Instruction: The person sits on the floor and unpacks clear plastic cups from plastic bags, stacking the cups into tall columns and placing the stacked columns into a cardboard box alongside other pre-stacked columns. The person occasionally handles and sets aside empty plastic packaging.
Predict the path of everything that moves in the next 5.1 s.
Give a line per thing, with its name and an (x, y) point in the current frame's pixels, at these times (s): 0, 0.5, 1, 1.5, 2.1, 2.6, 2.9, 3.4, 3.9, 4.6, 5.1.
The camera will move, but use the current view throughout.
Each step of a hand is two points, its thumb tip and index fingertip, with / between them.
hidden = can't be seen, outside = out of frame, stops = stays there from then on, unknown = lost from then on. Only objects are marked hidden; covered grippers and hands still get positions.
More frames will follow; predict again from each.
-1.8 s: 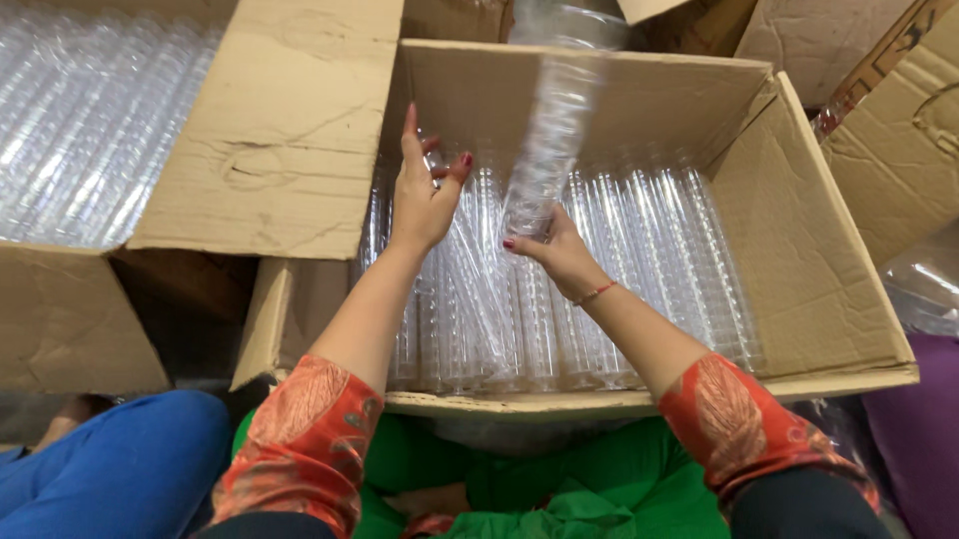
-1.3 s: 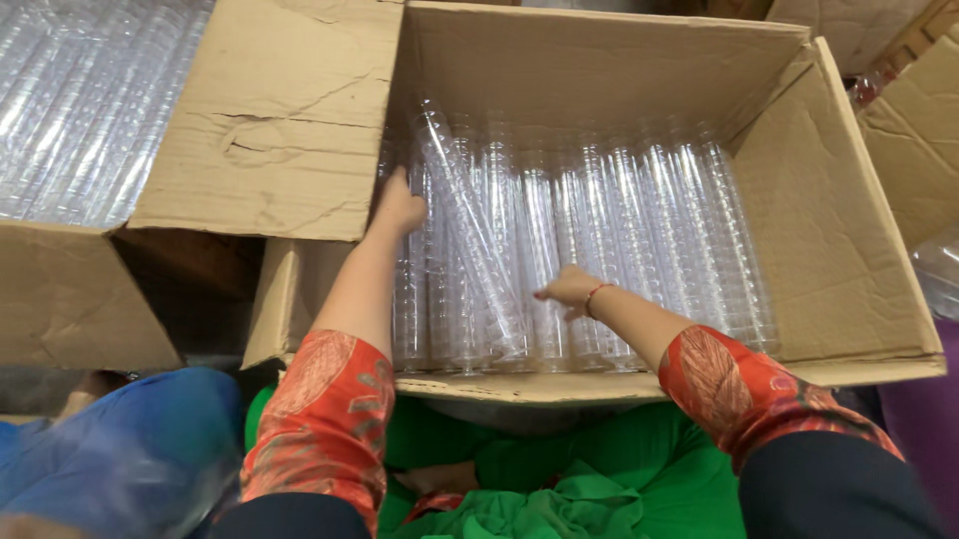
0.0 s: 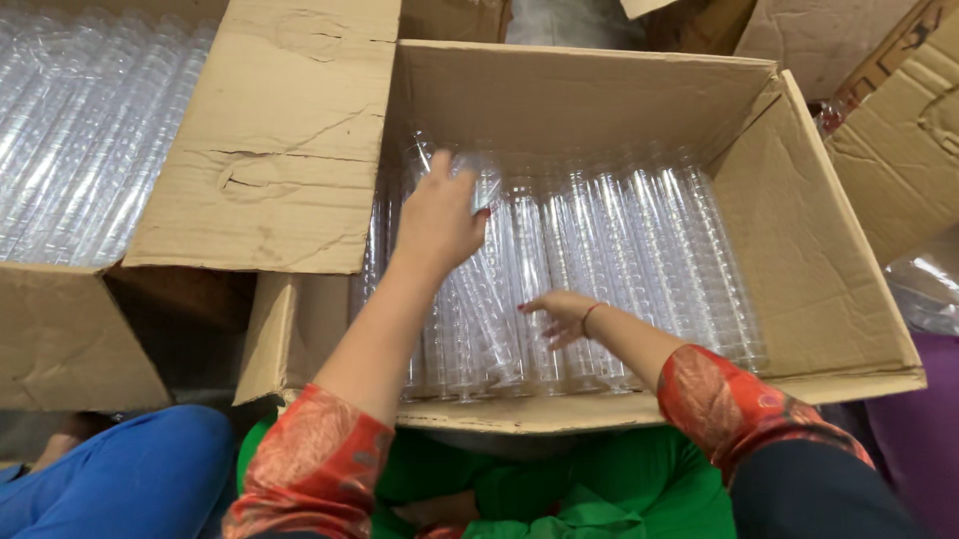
tall stack of clear plastic cups: (530, 269) (479, 174) (471, 199) (578, 115) (567, 122) (568, 130) (559, 130) (548, 140) (553, 130) (549, 134) (531, 144)
clear plastic cup: (468, 180) (400, 109) (415, 129) (619, 2) (595, 21) (599, 25) (588, 23) (568, 41) (579, 25) (571, 29) (542, 39)
left hand: (476, 214)/(457, 189) (405, 108)/(340, 59) (418, 129)/(393, 76) (540, 245)/(519, 145) (539, 253)/(537, 170) (520, 247)/(537, 186) (517, 238)/(531, 193) (518, 230)/(522, 144) (495, 209)/(518, 172) (493, 214)/(521, 185) (491, 204)/(514, 153)
right hand: (512, 310)/(529, 306) (539, 257)/(557, 207) (511, 293)/(517, 248) (535, 239)/(539, 197) (526, 247)/(532, 200) (543, 231)/(533, 201) (533, 245)/(531, 205) (517, 260)/(527, 208) (522, 257)/(525, 206) (520, 257)/(523, 207) (513, 269)/(524, 211)

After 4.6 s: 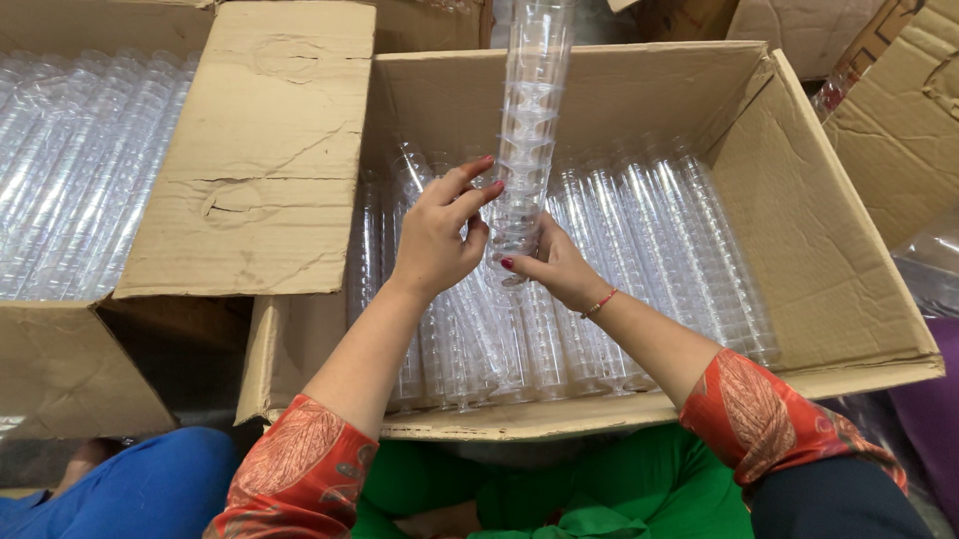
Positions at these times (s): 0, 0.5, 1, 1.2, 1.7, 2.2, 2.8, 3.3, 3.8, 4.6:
tall stack of clear plastic cups: (529, 135) (512, 146) (502, 160) (497, 166) (491, 175) (494, 181) (491, 186) (472, 228) (505, 247) (510, 252)
clear plastic cup: (541, 27) (513, 40) (495, 62) (488, 70) (476, 86) (480, 97) (472, 103) (434, 165) (493, 224) (506, 241)
left hand: (473, 220)/(498, 188) (469, 209)/(487, 157) (458, 200)/(472, 153) (454, 196)/(470, 143) (442, 188)/(460, 163) (441, 183)/(454, 143) (443, 167)/(418, 96) (446, 174)/(443, 136) (514, 234)/(503, 199) (519, 257)/(524, 221)
right hand: (508, 261)/(509, 209) (502, 273)/(511, 214) (497, 282)/(510, 226) (497, 285)/(508, 230) (498, 289)/(509, 236) (502, 289)/(517, 238) (505, 290)/(520, 238) (511, 326)/(497, 268) (504, 254)/(503, 206) (485, 279)/(490, 244)

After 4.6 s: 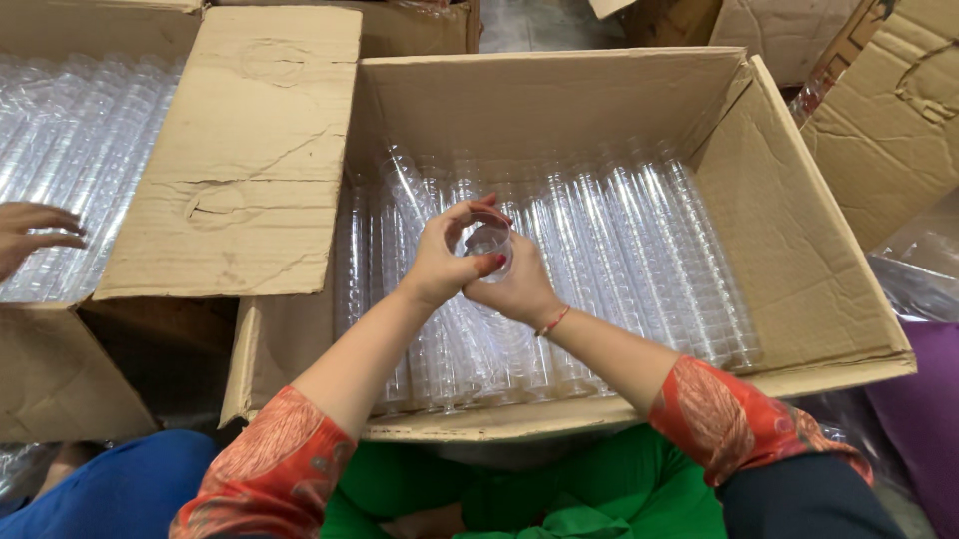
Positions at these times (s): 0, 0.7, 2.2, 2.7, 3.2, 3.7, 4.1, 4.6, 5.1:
tall stack of clear plastic cups: (490, 258) (486, 256) (509, 321) (510, 326) (511, 327) (518, 319) (522, 316) stops
clear plastic cup: (485, 247) (484, 240) (478, 224) (426, 204) (359, 178) hidden hidden hidden hidden
left hand: (498, 263)/(502, 227) (498, 253)/(497, 214) (502, 231)/(482, 203) (514, 219)/(491, 241) (392, 150)/(380, 195) outside outside (433, 261)/(421, 224) (410, 271)/(397, 269)
right hand: (467, 284)/(470, 250) (463, 279)/(469, 237) (462, 266)/(480, 236) (465, 260)/(483, 240) (470, 264)/(484, 241) (487, 259)/(505, 238) (501, 263)/(529, 243) (500, 258)/(549, 241) (488, 299)/(521, 254)

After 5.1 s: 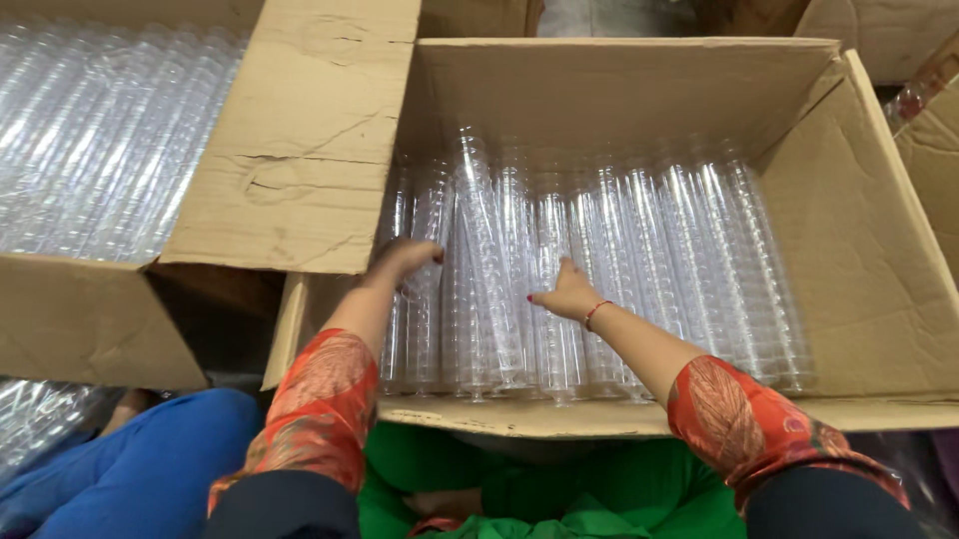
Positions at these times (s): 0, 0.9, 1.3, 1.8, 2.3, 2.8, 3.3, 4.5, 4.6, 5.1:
tall stack of clear plastic cups: (557, 307) (551, 303) (551, 303) (551, 303) (551, 303) (552, 300) (552, 296) (519, 218) (546, 199) (594, 185)
short stack of clear plastic cups: (426, 240) (462, 255) (453, 235) (414, 259) hidden hidden hidden hidden hidden hidden
clear plastic cup: hidden hidden hidden hidden hidden hidden (457, 185) (492, 137) (535, 106) (632, 81)
left hand: (450, 256)/(436, 252) (478, 252)/(454, 244) (470, 239)/(449, 234) (451, 248)/(405, 225) (498, 233)/(484, 205) (496, 218)/(461, 173) (480, 198)/(444, 154) (453, 196)/(421, 145) (467, 208)/(434, 159) (520, 310)/(542, 241)
right hand: (525, 290)/(562, 248) (483, 308)/(481, 276) (483, 322)/(488, 255) (558, 221)/(599, 195) (522, 262)/(531, 237) (535, 336)/(570, 314) (534, 356)/(558, 349) (563, 329)/(563, 278) (563, 321)/(566, 271) (555, 313)/(557, 264)

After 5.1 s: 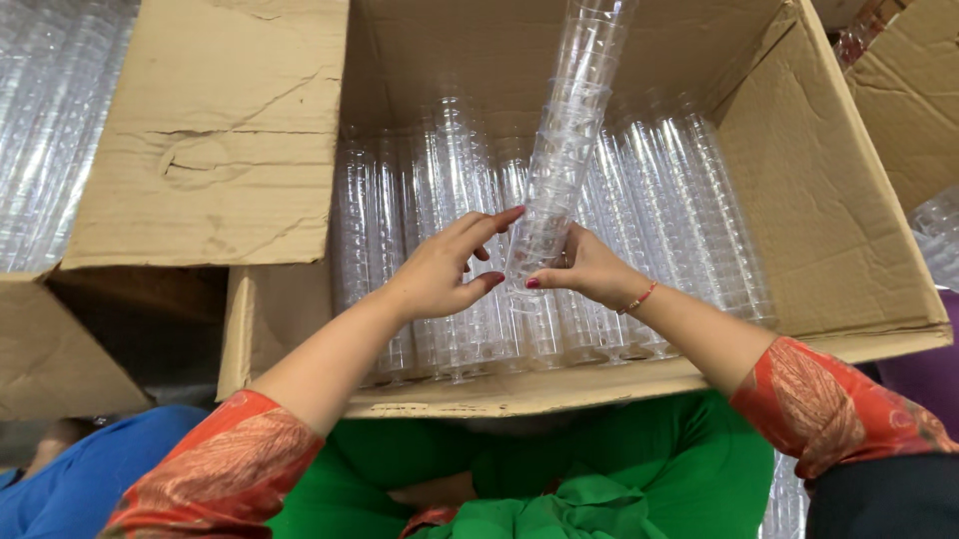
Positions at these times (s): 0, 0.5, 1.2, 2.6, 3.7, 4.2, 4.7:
tall stack of clear plastic cups: (566, 142) (554, 151) (539, 159) (508, 191) (500, 205) (489, 207) (487, 219)
clear plastic cup: (596, 27) (575, 37) (549, 41) (490, 88) (470, 112) (445, 129) (437, 130)
left hand: (497, 282)/(516, 206) (496, 284)/(514, 193) (495, 266)/(513, 211) (484, 234)/(473, 157) (459, 205)/(439, 135) (429, 191)/(399, 121) (445, 198)/(387, 120)
right hand: (533, 282)/(529, 231) (526, 297)/(527, 236) (526, 305)/(526, 237) (528, 323)/(528, 254) (531, 323)/(533, 261) (538, 314)/(537, 246) (539, 298)/(525, 284)

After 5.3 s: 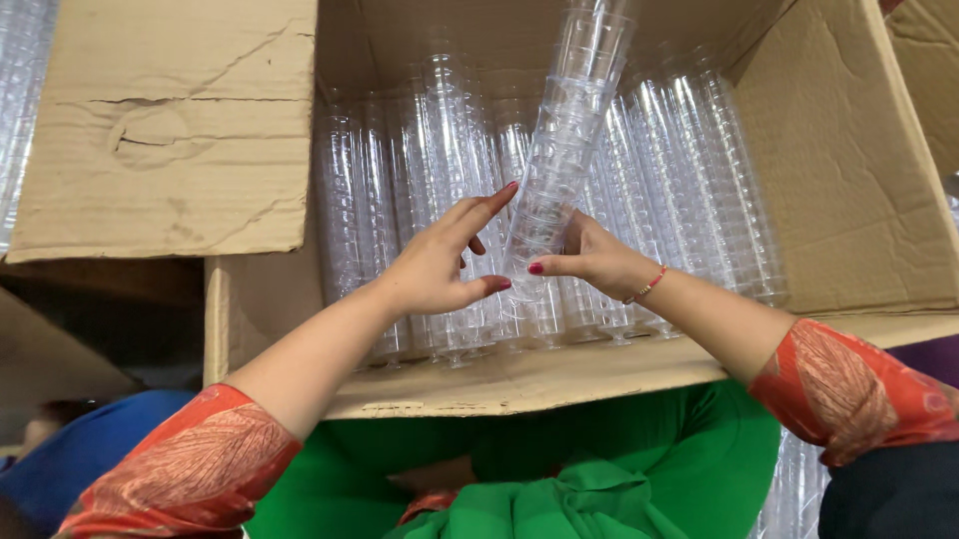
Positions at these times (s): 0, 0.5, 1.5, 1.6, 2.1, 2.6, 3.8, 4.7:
tall stack of clear plastic cups: (562, 157) (560, 148) (529, 179) (530, 183) (521, 194) (513, 199) (484, 249) (522, 321)
clear plastic cup: (595, 42) (588, 26) (531, 67) (534, 72) (511, 87) (491, 103) (283, 35) (208, 189)
left hand: (506, 289)/(511, 178) (507, 296)/(514, 185) (505, 272)/(491, 149) (505, 273)/(495, 151) (498, 252)/(477, 133) (489, 234)/(456, 121) (182, 51)/outside outside/(106, 69)
right hand: (536, 268)/(526, 210) (534, 280)/(519, 223) (527, 295)/(522, 237) (527, 296)/(520, 238) (529, 295)/(520, 241) (529, 294)/(521, 239) (588, 356)/(542, 238) (607, 362)/(501, 373)

